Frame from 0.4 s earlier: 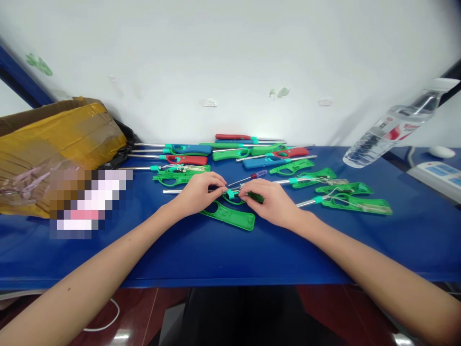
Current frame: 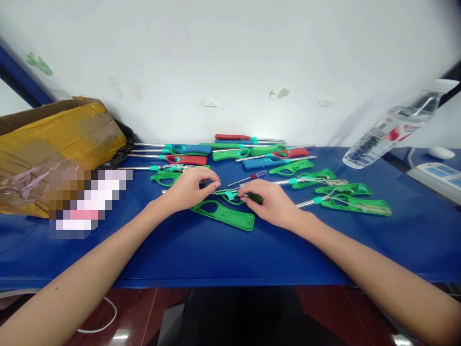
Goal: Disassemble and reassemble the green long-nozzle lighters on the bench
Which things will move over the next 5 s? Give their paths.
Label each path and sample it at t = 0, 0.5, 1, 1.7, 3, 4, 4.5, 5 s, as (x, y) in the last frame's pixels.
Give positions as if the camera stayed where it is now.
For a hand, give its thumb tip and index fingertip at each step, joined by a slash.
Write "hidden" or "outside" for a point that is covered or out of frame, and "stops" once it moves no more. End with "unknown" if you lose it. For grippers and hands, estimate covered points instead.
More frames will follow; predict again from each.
left hand: (221, 184)/(221, 186) (225, 190)/(224, 193) (225, 190)/(223, 193) (225, 189)/(224, 191) (226, 187)/(225, 191) (228, 193)/(227, 195) (223, 184)/(227, 186) (224, 185)/(228, 187)

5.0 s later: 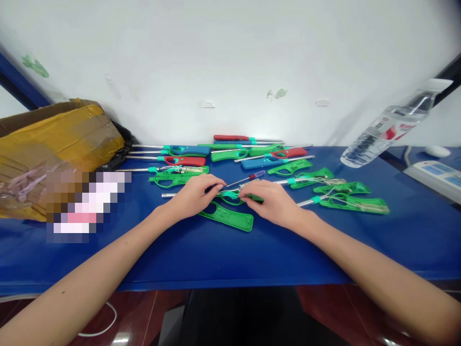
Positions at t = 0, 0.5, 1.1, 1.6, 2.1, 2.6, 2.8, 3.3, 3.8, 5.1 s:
left hand: (223, 186)/(227, 188) (227, 192)/(230, 189) (226, 196)/(230, 193) (225, 192)/(227, 194) (225, 193)/(228, 195) (220, 182)/(221, 185) (219, 181)/(224, 181) (220, 185)/(227, 186) (219, 186)/(226, 187) (220, 189)/(227, 190)
right hand: (245, 197)/(239, 201) (245, 198)/(239, 202) (244, 197)/(240, 198) (245, 194)/(237, 190) (243, 198)/(238, 190) (239, 201)/(239, 197) (240, 203)/(238, 197) (242, 199)/(236, 194) (244, 195)/(234, 195) (246, 200)/(241, 198)

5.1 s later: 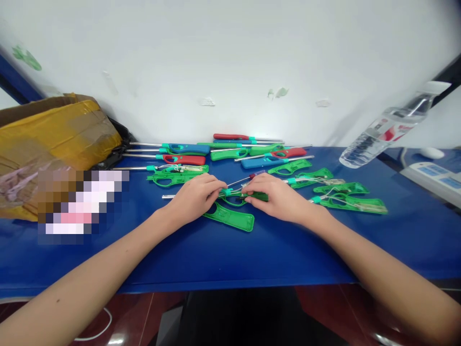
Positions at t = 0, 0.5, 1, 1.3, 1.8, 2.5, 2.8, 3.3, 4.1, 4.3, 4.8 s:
left hand: (220, 189)/(227, 189) (222, 189)/(229, 189) (225, 190)/(231, 190) (225, 189)/(231, 190) (231, 197)/(236, 194) (235, 197)/(237, 191) (233, 196)/(237, 193) (235, 199)/(238, 197) (226, 199)/(229, 189) (226, 196)/(229, 197) (228, 199)/(235, 196)

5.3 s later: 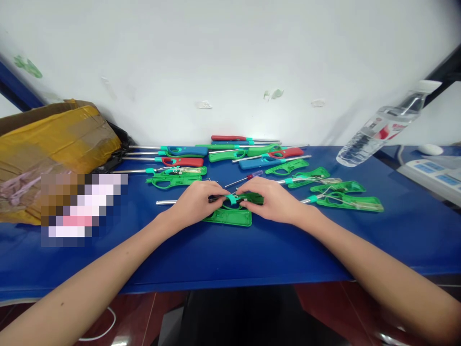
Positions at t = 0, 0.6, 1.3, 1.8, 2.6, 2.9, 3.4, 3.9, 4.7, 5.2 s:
right hand: (242, 203)/(236, 198) (237, 201)/(229, 199) (238, 205)/(229, 200) (238, 205)/(230, 202) (239, 203)/(230, 201) (238, 201)/(230, 199) (238, 200)/(230, 197) (239, 196)/(231, 192) (239, 193)/(231, 190) (240, 197)/(228, 195)

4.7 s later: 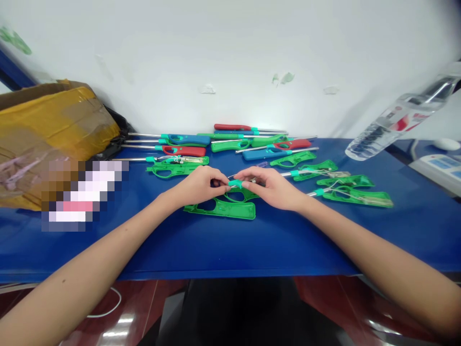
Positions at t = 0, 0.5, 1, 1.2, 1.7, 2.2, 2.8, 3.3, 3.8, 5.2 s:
left hand: (231, 190)/(231, 190) (227, 190)/(230, 192) (228, 189)/(232, 191) (228, 189)/(233, 190) (228, 189)/(233, 190) (229, 193)/(232, 190) (225, 190)/(230, 191) (227, 190)/(231, 192) (219, 193)/(224, 190) (222, 193)/(220, 195)
right hand: (243, 184)/(234, 181) (243, 188)/(231, 186) (246, 190)/(232, 190) (246, 193)/(233, 192) (245, 195)/(234, 193) (245, 194)/(235, 191) (247, 193)/(237, 190) (246, 195)/(236, 191) stops

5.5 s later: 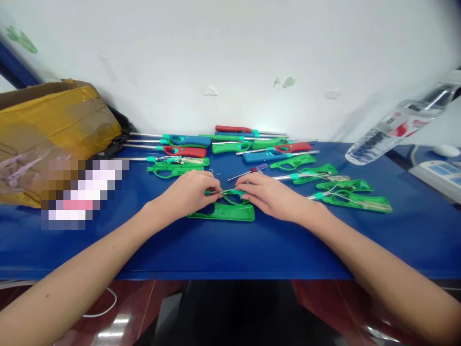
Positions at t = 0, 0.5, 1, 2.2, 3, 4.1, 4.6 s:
left hand: (221, 195)/(220, 196) (221, 195)/(219, 196) (221, 196)/(219, 196) (232, 195)/(240, 192) (233, 191)/(235, 194) (234, 194)/(234, 195) (232, 191)/(235, 194)
right hand: (243, 197)/(233, 195) (243, 197)/(232, 198) (243, 198)/(234, 199) (258, 197)/(253, 201) (251, 188)/(249, 192) (247, 190)/(244, 193) (245, 186)/(244, 191)

